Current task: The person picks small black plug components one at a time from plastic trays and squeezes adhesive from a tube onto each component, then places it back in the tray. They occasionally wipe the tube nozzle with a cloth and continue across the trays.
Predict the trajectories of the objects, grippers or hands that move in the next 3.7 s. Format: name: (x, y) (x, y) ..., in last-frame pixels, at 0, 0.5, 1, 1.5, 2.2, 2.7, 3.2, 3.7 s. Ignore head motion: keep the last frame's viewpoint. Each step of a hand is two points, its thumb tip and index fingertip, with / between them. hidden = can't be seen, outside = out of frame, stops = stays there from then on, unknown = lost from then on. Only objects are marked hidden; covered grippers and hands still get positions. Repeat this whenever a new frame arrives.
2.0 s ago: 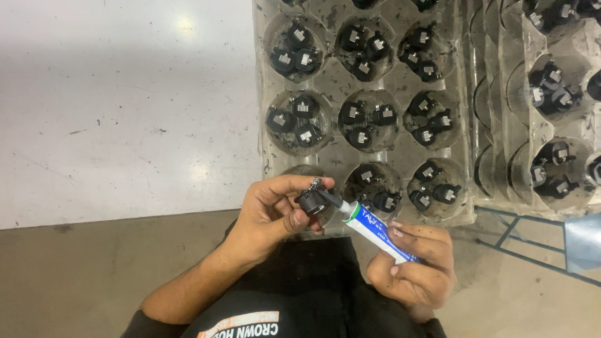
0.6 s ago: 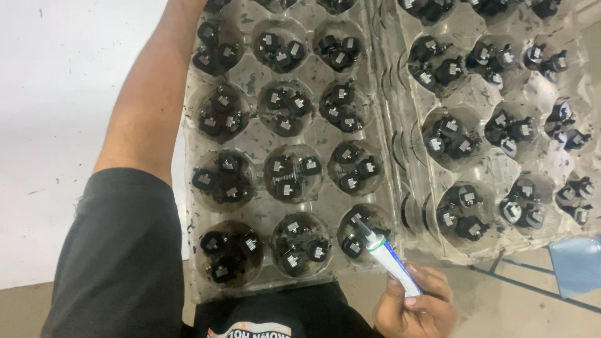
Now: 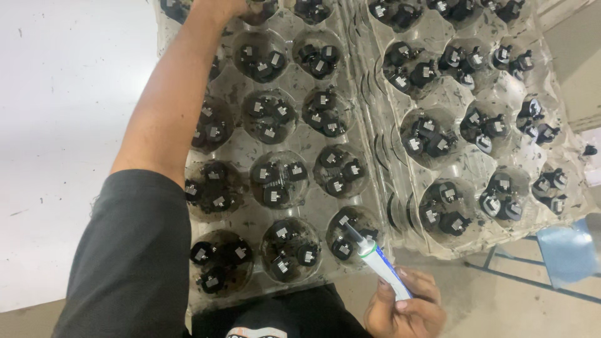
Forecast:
blue and white adhesive tube: (382, 266) (378, 270) (327, 280) (297, 302) (296, 306) (305, 304) (299, 296) (302, 287)
small black plug component: hidden (248, 51) (205, 244) (215, 273) (219, 276) (234, 278) (236, 278) (235, 272)
left hand: (248, 27)/(231, 6) (258, 66)/(246, 41) (219, 264)/(204, 214) (223, 289)/(216, 252) (226, 293)/(220, 254) (234, 296)/(239, 253) (230, 299)/(246, 257) (224, 286)/(247, 250)
right hand: (390, 276)/(410, 296) (382, 277)/(401, 299) (332, 285)/(362, 302) (307, 307)/(328, 329) (314, 306)/(325, 337) (314, 304)/(340, 335) (308, 302)/(330, 326) (311, 293)/(333, 319)

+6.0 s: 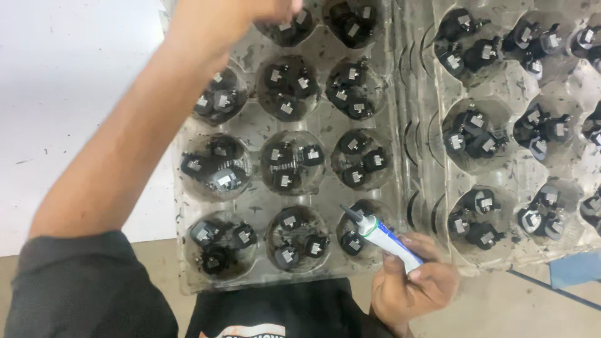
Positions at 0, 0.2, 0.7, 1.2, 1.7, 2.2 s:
blue and white adhesive tube: (388, 240) (368, 243) (309, 276) (296, 289) (289, 293) (285, 291)
small black plug component: hidden (256, 147) (223, 239) (217, 249) (213, 249) (212, 245)
left hand: (287, 45)/(289, 2) (262, 164)/(256, 117) (229, 252)/(220, 215) (217, 265)/(216, 228) stops
right hand: (391, 249)/(418, 268) (373, 252)/(401, 269) (323, 277)/(343, 307) (317, 290)/(323, 327) (308, 295)/(312, 331) (298, 298)/(310, 330)

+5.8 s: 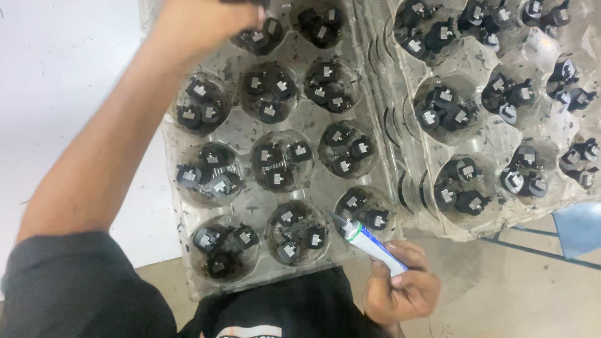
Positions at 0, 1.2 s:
blue and white adhesive tube: (372, 246) (304, 274)
right hand: (378, 256)/(399, 273) (324, 278)/(330, 305)

